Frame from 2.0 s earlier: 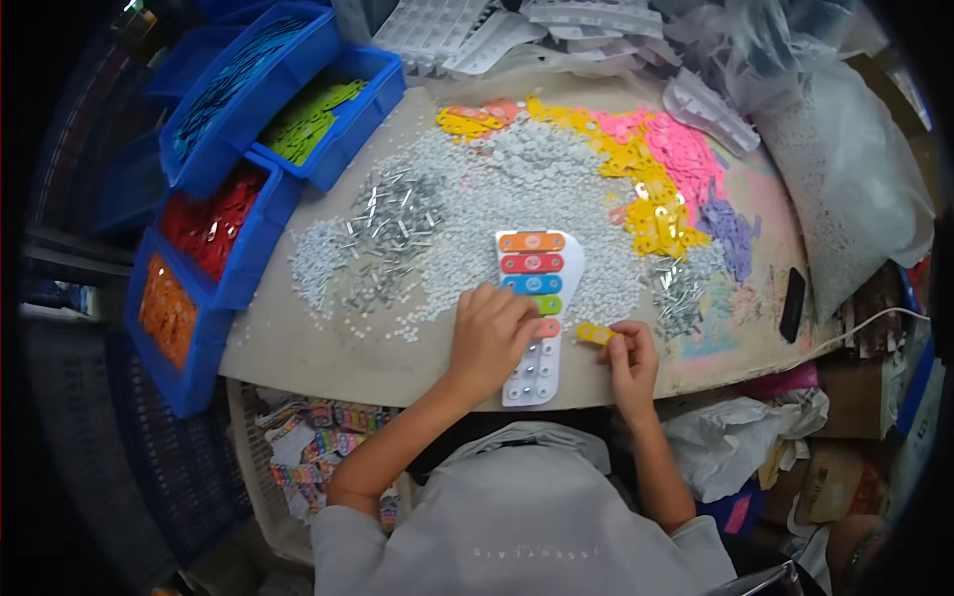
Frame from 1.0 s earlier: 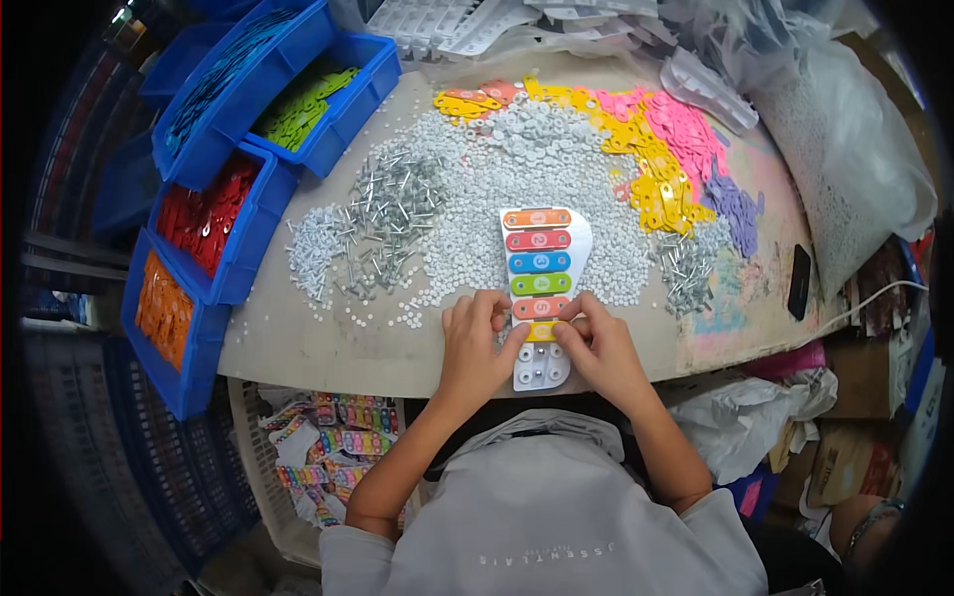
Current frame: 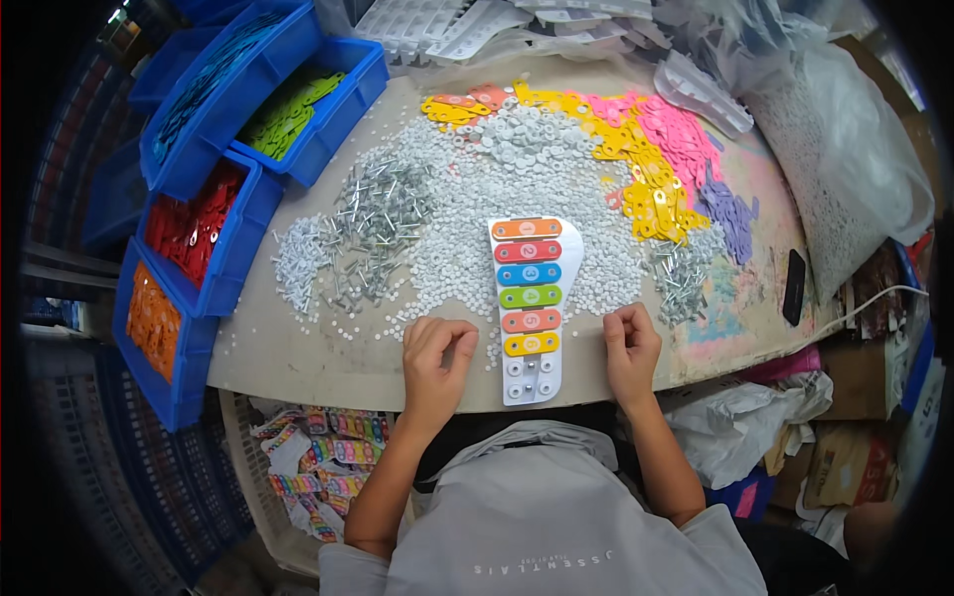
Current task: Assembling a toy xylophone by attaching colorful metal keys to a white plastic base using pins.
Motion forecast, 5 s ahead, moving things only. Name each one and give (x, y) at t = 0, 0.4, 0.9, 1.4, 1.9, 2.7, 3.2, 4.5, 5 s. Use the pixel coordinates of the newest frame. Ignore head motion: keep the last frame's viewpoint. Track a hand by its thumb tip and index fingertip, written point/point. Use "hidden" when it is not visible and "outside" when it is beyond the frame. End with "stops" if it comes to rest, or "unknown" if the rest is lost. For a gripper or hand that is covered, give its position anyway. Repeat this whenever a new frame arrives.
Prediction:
pink metal key: hidden hidden hidden hidden hidden hidden (708, 150) (536, 366) (534, 366)
purple metal key: hidden hidden hidden hidden (736, 217) hidden hidden (594, 364) (586, 373)
left hand: (472, 335)/(468, 337) (470, 339)/(468, 337) (509, 368)/(515, 351) (429, 347)/(428, 343) (433, 348)/(434, 344) (432, 346)/(434, 342) (428, 345)/(430, 341) (510, 367)/(504, 361) (514, 362)/(503, 355)
right hand: (607, 315)/(611, 327) (598, 323)/(599, 327) (564, 352)/(561, 339) (732, 235)/(734, 232) (726, 224)/(732, 222) (675, 142)/(677, 142) (705, 146)/(703, 153) (606, 363)/(597, 358) (601, 373)/(600, 366)

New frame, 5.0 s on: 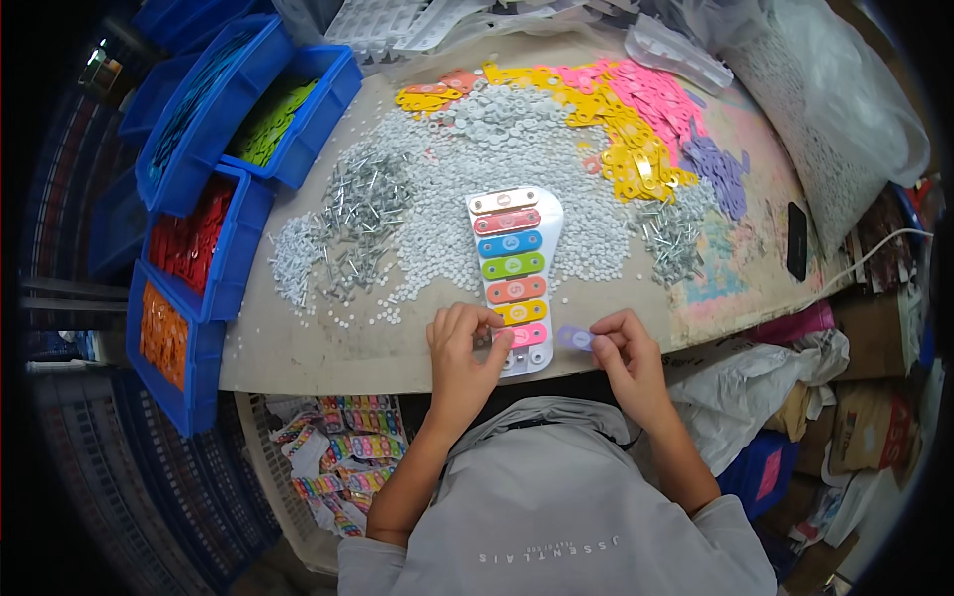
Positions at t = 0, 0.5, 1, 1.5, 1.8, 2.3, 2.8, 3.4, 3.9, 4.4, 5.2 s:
purple metal key: (578, 340) (519, 362) stops
left hand: (507, 335)/(495, 328) (506, 362)/(478, 334) (493, 364)/(476, 339) (174, 341)/(159, 337) (206, 355)/(195, 353) (199, 363)/(198, 367) (282, 305)/(274, 289) (291, 282)/(289, 280) (282, 286)/(279, 289) (285, 289)/(282, 282) (474, 206)/(478, 210)
right hand: (597, 340)/(596, 333) (537, 362)/(541, 353) (608, 303)/(611, 320) (599, 269)/(607, 287) (344, 239)/(338, 234) (335, 237)/(322, 229) (499, 159)/(503, 145) (712, 257)/(714, 254) (697, 221)/(697, 219) (711, 209)/(707, 204) (539, 194)/(538, 199)

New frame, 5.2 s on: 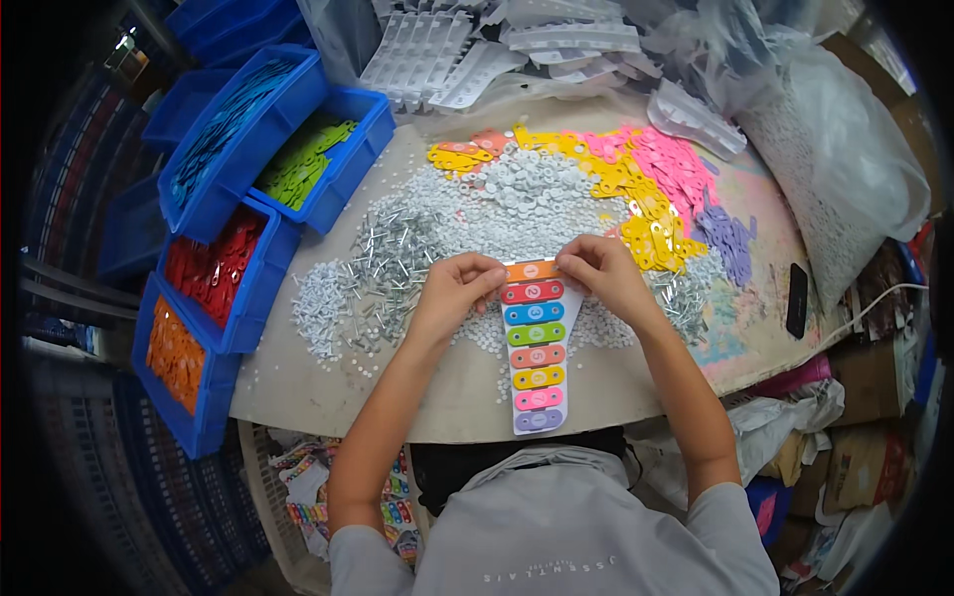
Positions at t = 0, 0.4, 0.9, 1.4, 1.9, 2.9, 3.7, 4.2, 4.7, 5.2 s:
left hand: (499, 272)/(502, 274) (506, 265)/(492, 266) (525, 265)/(508, 271) (351, 308)/(348, 305) (347, 316)/(344, 317) (498, 289)/(502, 291) (517, 288)/(499, 284) (521, 289)/(499, 289) (502, 299)/(487, 282) (540, 361)/(536, 317)
right hand: (560, 263)/(558, 267) (549, 263)/(561, 267) (553, 269)/(576, 272) (728, 286)/(731, 283) (719, 287)/(721, 285) (577, 292)/(578, 283) (555, 287)/(578, 274) (548, 291)/(570, 275) (641, 269)/(649, 261) (726, 298)/(737, 278)

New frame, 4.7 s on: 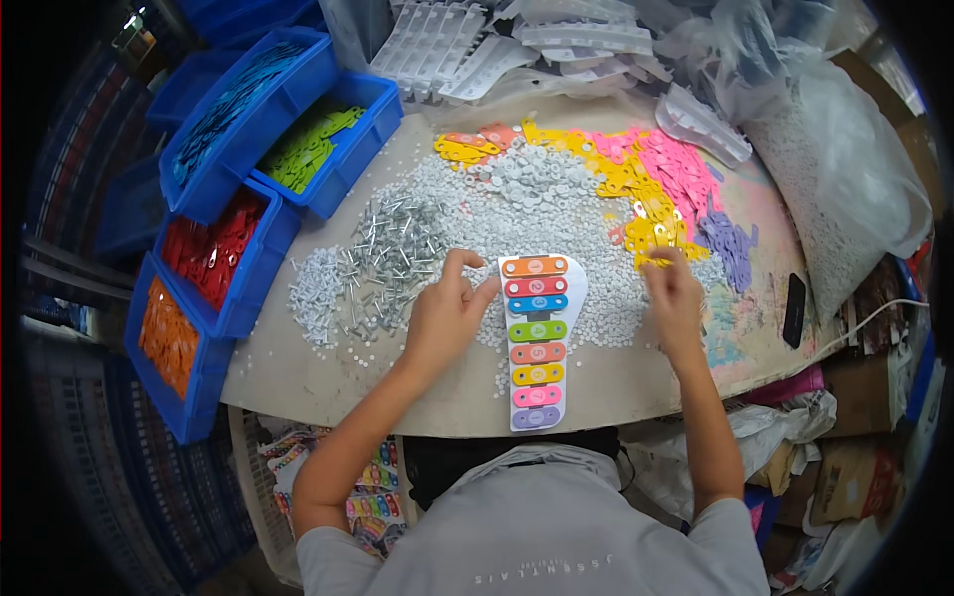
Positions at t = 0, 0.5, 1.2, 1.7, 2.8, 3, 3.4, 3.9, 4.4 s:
left hand: (503, 293)/(489, 275) (539, 357)/(537, 313) (322, 323)/(321, 316) (319, 312)/(316, 305) (433, 333)/(431, 327) (448, 337)/(453, 333) (485, 320)/(490, 317) (504, 304)/(506, 304) (520, 308)/(501, 286)
right hand: (644, 270)/(652, 263) (725, 304)/(737, 285) (731, 289)/(737, 279) (715, 291)/(717, 288) (715, 305)/(716, 306) (721, 301)/(721, 302) (678, 291)/(680, 282) (567, 308)/(569, 299) (554, 308)/(585, 266)

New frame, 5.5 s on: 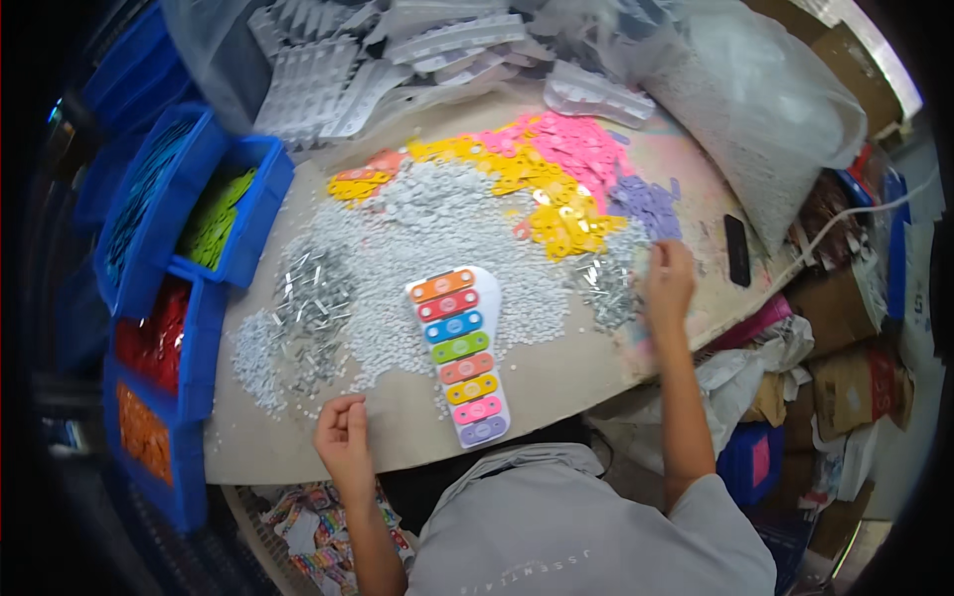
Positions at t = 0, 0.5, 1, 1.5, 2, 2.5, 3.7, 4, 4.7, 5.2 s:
left hand: (361, 405)/(358, 392) (280, 390)/(277, 383) (283, 364)/(278, 363) (309, 369)/(311, 366) (443, 345)/(449, 343) (464, 334)/(448, 326) (280, 376)/(277, 374) (277, 384)/(277, 382) (436, 377)/(445, 372) (455, 369)/(458, 367)
right hand: (654, 252)/(655, 248) (683, 252)/(686, 256) (655, 284)/(655, 278) (500, 331)/(507, 325) (497, 333)/(514, 332) (496, 331)/(502, 332) (665, 266)/(665, 252) (661, 262)/(663, 258) (611, 298)/(610, 291) (504, 356)/(502, 356)

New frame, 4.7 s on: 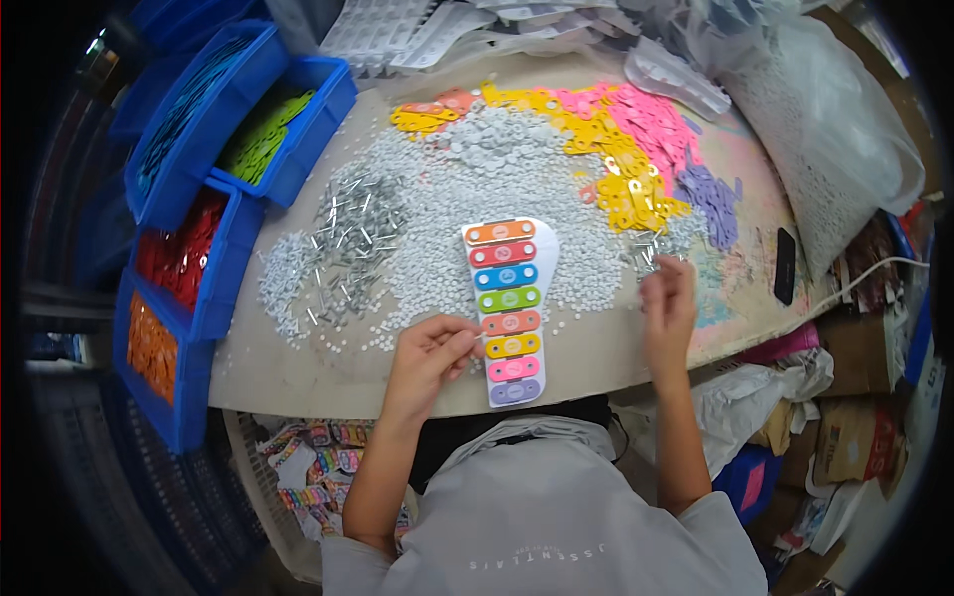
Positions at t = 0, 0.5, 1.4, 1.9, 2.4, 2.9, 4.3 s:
left hand: (465, 333)/(474, 329) (484, 327)/(488, 325) (516, 319)/(496, 285) (289, 326)/(287, 322) (287, 330)/(284, 322) (288, 323)/(285, 316) (497, 347)/(475, 323)
right hand: (654, 279)/(654, 272) (538, 321)/(535, 320) (532, 312)/(541, 332) (573, 314)/(570, 328) (699, 262)/(702, 256) (701, 244)/(702, 241) (530, 343)/(540, 338)

